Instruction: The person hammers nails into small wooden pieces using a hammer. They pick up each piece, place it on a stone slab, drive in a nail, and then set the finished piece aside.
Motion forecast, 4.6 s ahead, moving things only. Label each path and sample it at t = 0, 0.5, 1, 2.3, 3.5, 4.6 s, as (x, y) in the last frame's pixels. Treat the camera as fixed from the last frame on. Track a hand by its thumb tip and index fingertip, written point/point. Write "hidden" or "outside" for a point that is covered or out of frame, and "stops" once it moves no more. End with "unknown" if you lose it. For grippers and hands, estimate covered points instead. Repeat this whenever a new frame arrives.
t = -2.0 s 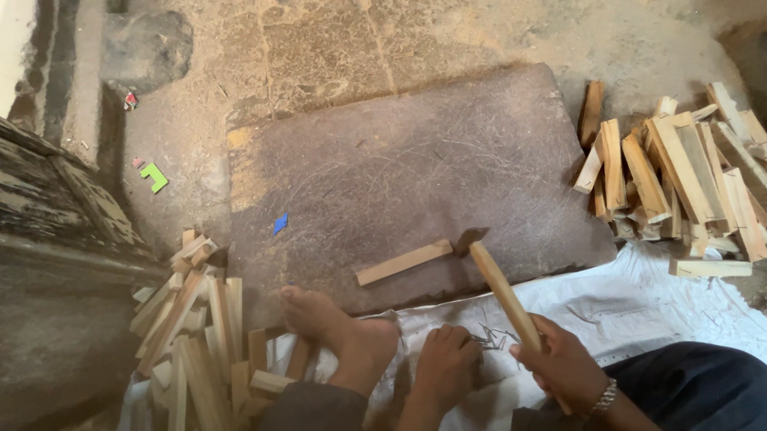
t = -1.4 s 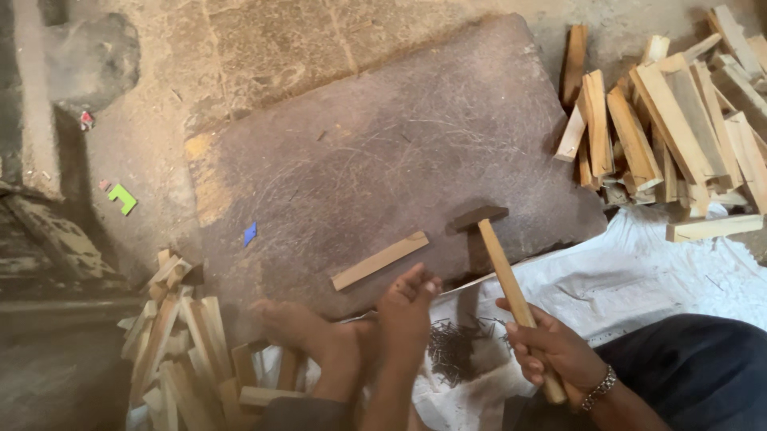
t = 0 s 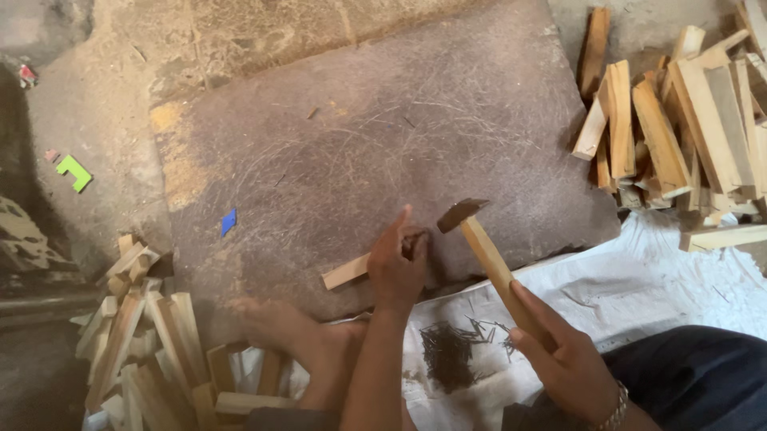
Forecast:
cross-peen hammer with pale handle: (494, 266) (482, 245) (487, 273) (483, 266) (506, 277) (488, 248)
pale pinkish wooden piece: (369, 263) (369, 266) (372, 263) (390, 249) (374, 257) (367, 248)
left hand: (423, 236)/(410, 210) (426, 237)/(389, 200) (413, 243)/(384, 207) (473, 360)/(474, 355) (410, 239)/(412, 228) (422, 228)/(395, 199)
right hand: (511, 335)/(517, 284) (514, 337)/(517, 283) (514, 350)/(516, 298) (504, 336)/(513, 286) (511, 331)/(520, 283) (514, 330)/(522, 279)

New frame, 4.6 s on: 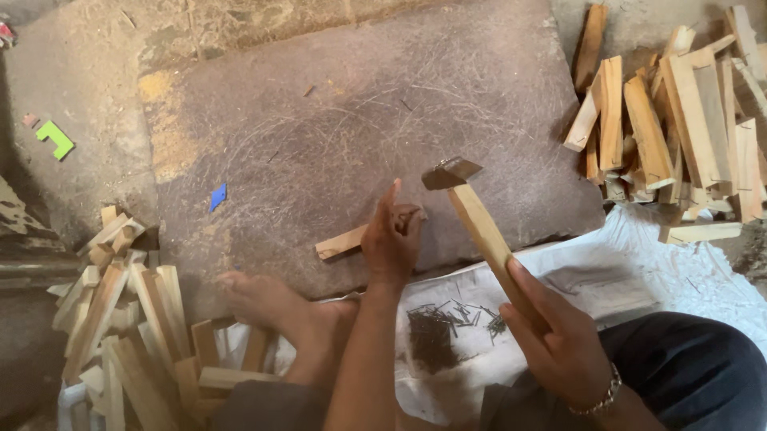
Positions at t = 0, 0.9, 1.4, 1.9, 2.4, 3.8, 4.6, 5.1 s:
cross-peen hammer with pale handle: (487, 237) (494, 258) (508, 254) (516, 241) (533, 229) (525, 260) hidden hidden
pale pinkish wooden piece: (366, 235) (365, 240) (468, 164) hidden hidden outside stops
golden wooden piece: hidden hidden hidden hidden hidden (440, 227) (426, 244) (426, 244)
left hand: (421, 217)/(397, 186) (395, 227)/(379, 190) (483, 171)/(471, 162) (360, 244)/(351, 217) (302, 382)/(284, 348) (426, 226)/(440, 209) (298, 374)/(286, 359) (260, 397)/(255, 376)
right hand: (508, 317)/(518, 268) (501, 324)/(514, 277) (511, 309)/(515, 265) (523, 288)/(528, 252) (543, 278)/(542, 248) (529, 303)/(531, 267) (517, 349)/(525, 315) (518, 369)/(523, 336)

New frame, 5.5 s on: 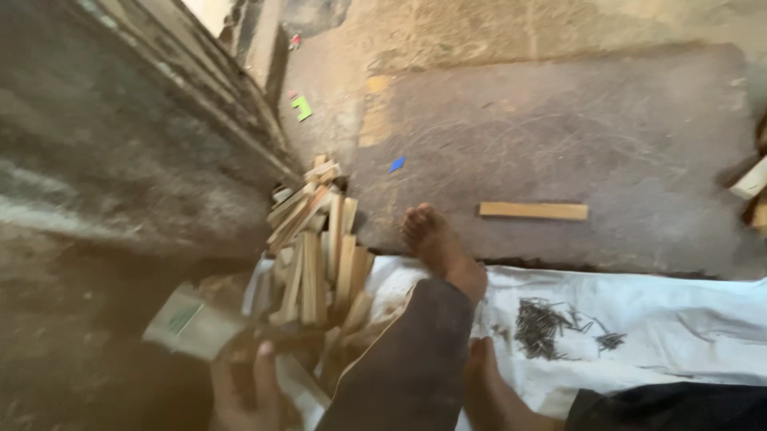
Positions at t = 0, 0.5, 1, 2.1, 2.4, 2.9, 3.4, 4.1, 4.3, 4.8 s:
ball-peen hammer with brown handle: (270, 347) (301, 246) (591, 335) (616, 312) (613, 305) (612, 304) (609, 302) (592, 243) (636, 240) (612, 263)
golden wooden piece: (533, 211) (533, 211) (533, 211) (533, 211) (533, 211) (528, 211) (520, 210) (504, 210) (506, 211) (500, 216)
left hand: (287, 319)/(275, 298) (334, 256)/(309, 240) (404, 296)/(377, 263) (529, 313)/(531, 306) (538, 249)/(537, 243) (547, 222)/(548, 216) (547, 223)/(550, 217) (548, 223)/(528, 181) (539, 222)/(523, 181) (537, 226)/(536, 195)
right hand: (582, 384)/(589, 361) (612, 372)/(606, 346) (618, 335)/(567, 338) (592, 344)/(588, 344) (587, 342)/(593, 338) (586, 342)/(590, 340) (587, 338)/(602, 335) (596, 297)/(614, 262) (615, 290)/(649, 261) (607, 318)/(633, 278)

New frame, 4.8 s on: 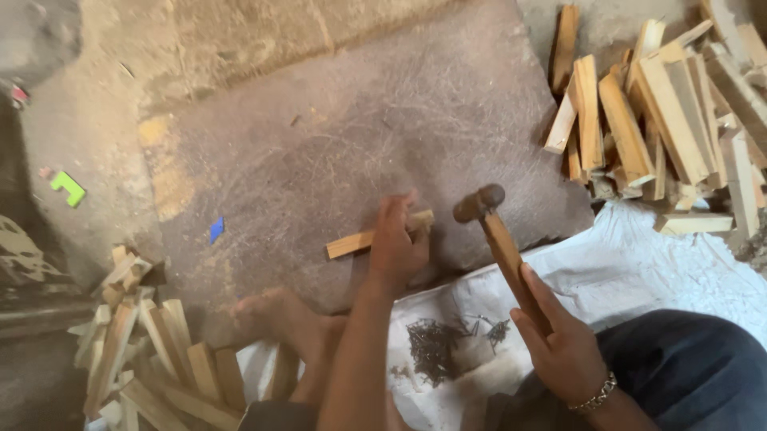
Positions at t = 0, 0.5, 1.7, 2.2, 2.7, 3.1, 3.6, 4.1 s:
ball-peen hammer with brown handle: (506, 254) (513, 260) (506, 265) (503, 271) (502, 270) (485, 246) (474, 226) (472, 243)
golden wooden piece: (378, 236) (386, 224) (368, 235) (367, 250) (369, 251) (366, 250) stops
left hand: (423, 226)/(411, 193) (360, 227)/(337, 218) (450, 317)/(452, 308) (407, 219)/(406, 209) (411, 219)/(411, 212) (417, 221)/(395, 192) (414, 221)/(378, 184) (402, 223)/(372, 189)
right hand: (515, 318)/(529, 268) (517, 315)/(532, 268) (510, 323)/(521, 274) (506, 330)/(518, 280) (509, 327)/(520, 281) (506, 318)/(514, 262) (496, 295)/(504, 241) (493, 313)/(498, 259)

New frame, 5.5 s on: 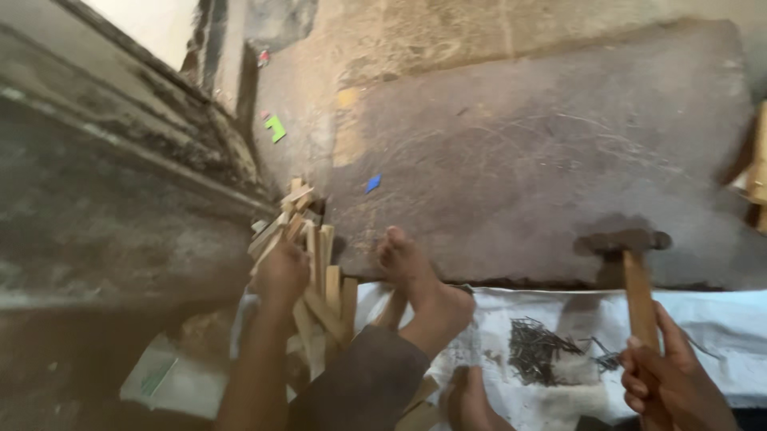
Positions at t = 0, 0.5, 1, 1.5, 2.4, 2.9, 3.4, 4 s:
ball-peen hammer with brown handle: (639, 299) (640, 310) (643, 317) (631, 309) (621, 296) (625, 294) stops
yellowish wooden piece: hidden hidden (336, 238) (512, 187) (514, 237) stops
left hand: (317, 249)/(306, 253) (335, 266)/(323, 273) (299, 223)/(313, 219) (493, 194)/(498, 195) (550, 362)/(551, 360) (541, 333)/(545, 332) (539, 341)/(543, 334) (548, 243)/(548, 239)
right hand: (634, 342)/(653, 308) (632, 348)/(653, 316) (628, 351)/(652, 319) (616, 352)/(640, 319) (608, 346)/(637, 301) (611, 346)/(642, 303) (610, 345)/(641, 300) (615, 348)/(647, 304)

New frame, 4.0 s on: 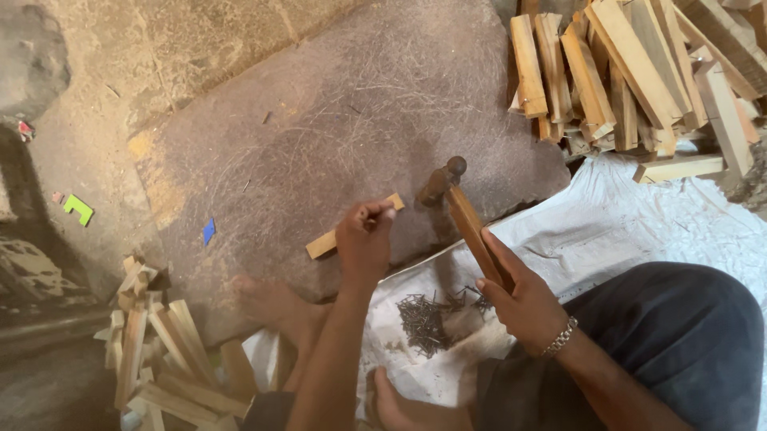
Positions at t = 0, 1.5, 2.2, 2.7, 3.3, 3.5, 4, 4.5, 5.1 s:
ball-peen hammer with brown handle: (469, 227) (429, 218) (452, 216) (483, 229) (468, 226) (445, 225) (464, 236) stops
yellowish wooden piece: (352, 227) (340, 226) (343, 224) (353, 203) (352, 235) stops
left hand: (392, 213)/(391, 210) (393, 199)/(360, 168) (387, 208)/(361, 170) (364, 199)/(342, 187) (421, 311)/(409, 296) (433, 324)/(433, 319) (425, 304)/(425, 302) (386, 226)/(385, 223) (385, 201)/(382, 196)
right hand: (478, 283)/(487, 230) (456, 272)/(452, 222) (474, 280)/(476, 230) (489, 283)/(501, 235) (482, 285)/(489, 233) (466, 282)/(471, 231) (472, 291)/(480, 237) stops

